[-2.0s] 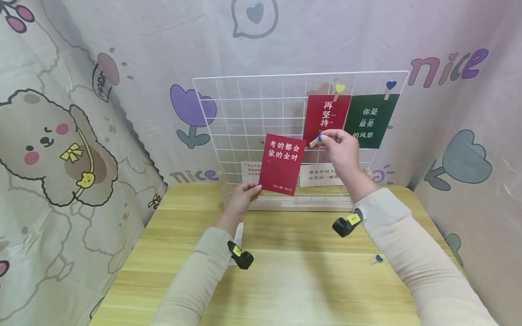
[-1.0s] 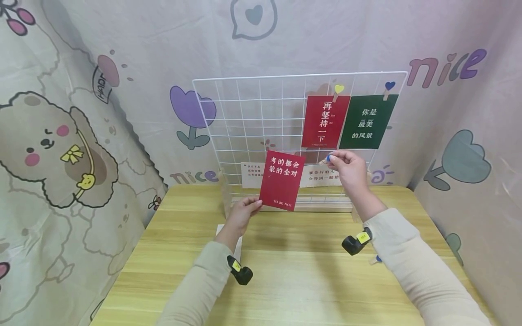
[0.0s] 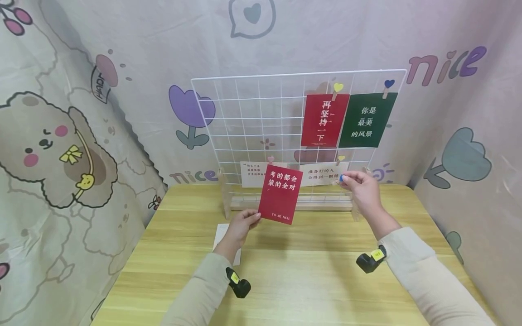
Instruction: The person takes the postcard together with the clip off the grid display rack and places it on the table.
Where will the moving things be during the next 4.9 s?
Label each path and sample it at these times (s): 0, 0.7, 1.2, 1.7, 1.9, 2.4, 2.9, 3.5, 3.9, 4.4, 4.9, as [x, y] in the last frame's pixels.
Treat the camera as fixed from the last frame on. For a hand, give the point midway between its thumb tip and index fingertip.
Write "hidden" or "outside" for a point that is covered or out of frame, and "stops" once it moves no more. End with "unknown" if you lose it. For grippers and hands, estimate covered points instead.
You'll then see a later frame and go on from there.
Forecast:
red postcard with horizontal text: [281, 194] [276, 206] [274, 212] [272, 218] [271, 220] [270, 226] [268, 230] [266, 234] [264, 237] [264, 239] [263, 243]
light blue heart clip: [339, 179] [349, 197] [355, 210] [362, 220] [367, 224] [375, 235] [380, 243] [389, 253] [389, 257] [390, 263] [389, 263]
left hand: [256, 216] [253, 227] [251, 234] [250, 240] [249, 242] [248, 249] [247, 254] [245, 256] [243, 259] [243, 261] [243, 265]
right hand: [340, 176] [347, 195] [358, 208] [365, 219] [369, 223] [378, 233] [381, 242] [390, 253] [392, 258] [393, 265] [392, 266]

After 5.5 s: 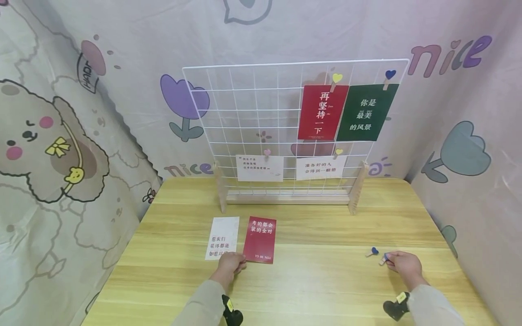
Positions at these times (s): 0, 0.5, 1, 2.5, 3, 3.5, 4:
left hand: [239, 261] [238, 262] [237, 261] [252, 229] [257, 216] [258, 204] [262, 191]
right hand: [386, 261] [387, 261] [387, 261] [369, 217] [365, 194] [362, 175] [363, 156]

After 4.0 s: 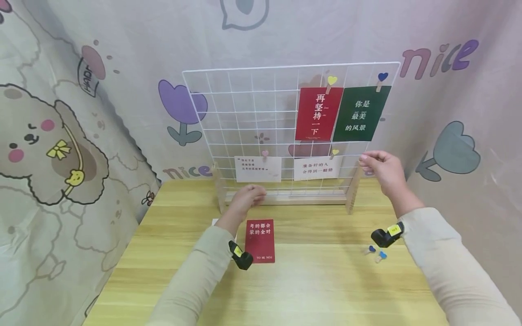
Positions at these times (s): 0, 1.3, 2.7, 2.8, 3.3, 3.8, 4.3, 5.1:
left hand: [260, 191] [276, 166] [283, 147] [284, 147] [289, 143] stops
right hand: [359, 155] [347, 104] [336, 71] [335, 72] [326, 74] stops

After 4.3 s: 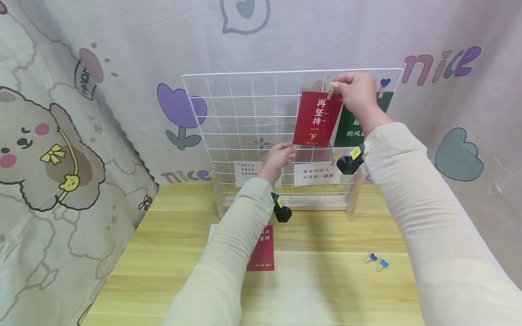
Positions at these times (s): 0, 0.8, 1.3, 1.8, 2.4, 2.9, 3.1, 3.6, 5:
red postcard with vertical text: [318, 119] [316, 120] [314, 120] [313, 120] [314, 127] [312, 132] [312, 137] [308, 147] [304, 178]
yellow heart clip: [331, 91] [331, 91] [331, 92] [334, 90] [338, 87] [338, 91] [338, 94] [339, 104] [347, 147]
left hand: [291, 146] [288, 145] [286, 144] [285, 143] [284, 149] [282, 155] [283, 159] [280, 169] [277, 199]

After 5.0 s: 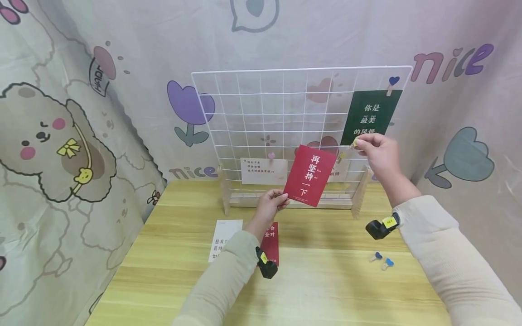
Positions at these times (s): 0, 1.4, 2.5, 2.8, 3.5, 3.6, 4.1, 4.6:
red postcard with vertical text: [310, 176] [307, 202] [309, 220] [309, 224] [309, 233] [309, 233] [306, 238] [305, 242]
yellow heart clip: [353, 145] [363, 186] [367, 214] [368, 220] [372, 238] [372, 239] [381, 250] [390, 260]
left hand: [283, 196] [282, 221] [284, 238] [284, 241] [285, 248] [285, 249] [285, 254] [286, 256]
right hand: [353, 139] [364, 183] [368, 212] [370, 219] [373, 236] [373, 237] [381, 247] [390, 258]

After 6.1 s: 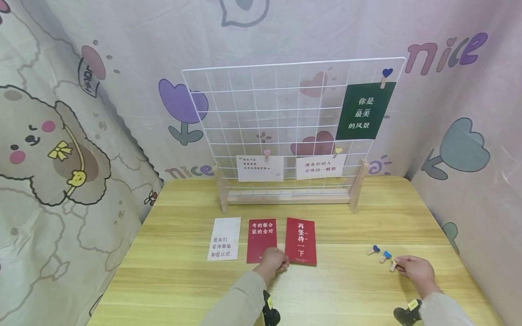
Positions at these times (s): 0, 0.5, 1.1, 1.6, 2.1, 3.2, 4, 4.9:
left hand: [284, 261] [283, 262] [279, 259] [281, 245] [282, 228] [294, 186] [307, 161] [323, 145]
right hand: [394, 265] [395, 266] [402, 259] [394, 237] [391, 207] [389, 146] [387, 105] [394, 65]

